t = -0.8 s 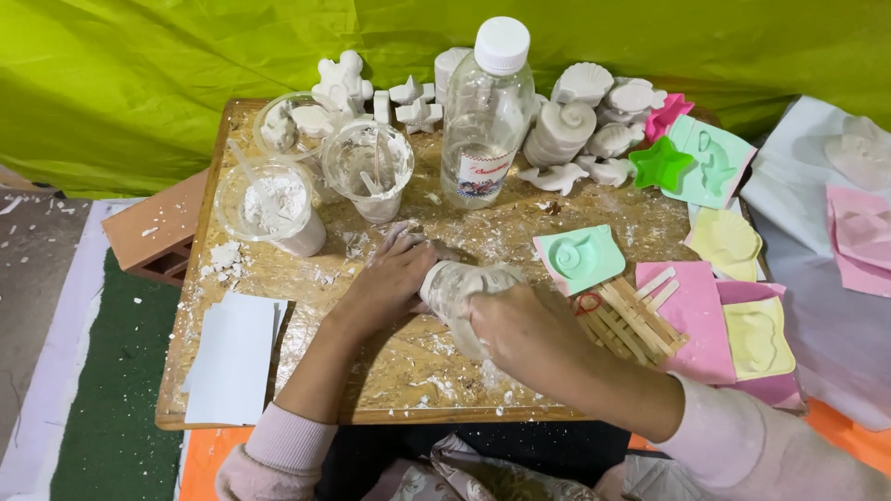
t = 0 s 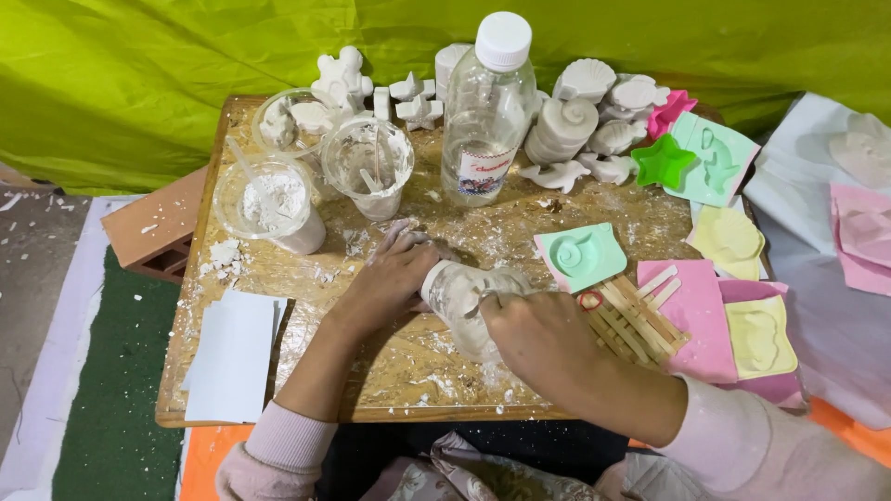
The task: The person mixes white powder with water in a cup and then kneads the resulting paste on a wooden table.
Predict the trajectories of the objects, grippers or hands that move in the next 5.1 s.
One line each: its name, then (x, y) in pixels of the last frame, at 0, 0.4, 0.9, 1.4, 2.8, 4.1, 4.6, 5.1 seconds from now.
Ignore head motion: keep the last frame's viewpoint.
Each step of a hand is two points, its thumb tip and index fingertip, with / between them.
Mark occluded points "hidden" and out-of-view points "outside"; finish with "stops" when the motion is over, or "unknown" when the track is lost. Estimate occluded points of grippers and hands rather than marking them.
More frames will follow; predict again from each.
wooden stirring stick: (479, 294) (479, 294) (480, 294) hidden hidden (476, 305) (468, 313) (469, 300)
left hand: (449, 320)/(437, 270) (444, 322)/(439, 267) (449, 319)/(441, 264) (441, 314)/(443, 257) (435, 306)/(444, 262) (446, 317)/(438, 263) (440, 310)/(444, 260) (435, 310)/(439, 261)
right hand: (498, 310)/(507, 322) (489, 291)/(491, 302) (490, 304)/(506, 323) (490, 299)/(501, 325) (492, 293)/(493, 302) (505, 312)/(523, 339) (500, 313)/(505, 337) (496, 309)/(501, 324)

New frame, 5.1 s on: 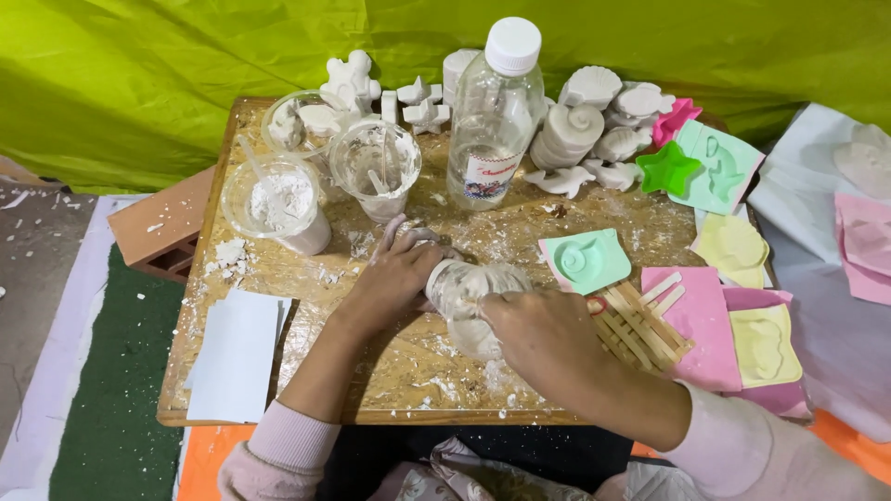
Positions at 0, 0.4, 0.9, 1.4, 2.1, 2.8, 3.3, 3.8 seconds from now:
wooden stirring stick: (475, 303) (471, 311) (486, 308) (481, 281) (482, 282) (482, 282) (477, 294) hidden
left hand: (440, 314)/(445, 265) (448, 303)/(455, 260) (447, 311)/(444, 266) (440, 315)/(445, 265) (438, 313)/(448, 264) (440, 315)/(442, 267) (446, 303)/(443, 267) (441, 294)/(449, 265)
right hand: (502, 313)/(506, 329) (527, 319)/(504, 339) (517, 314)/(517, 327) (509, 293)/(503, 295) (503, 285)/(499, 294) (513, 293)/(513, 309) (505, 307)/(509, 326) (479, 301)/(476, 314)

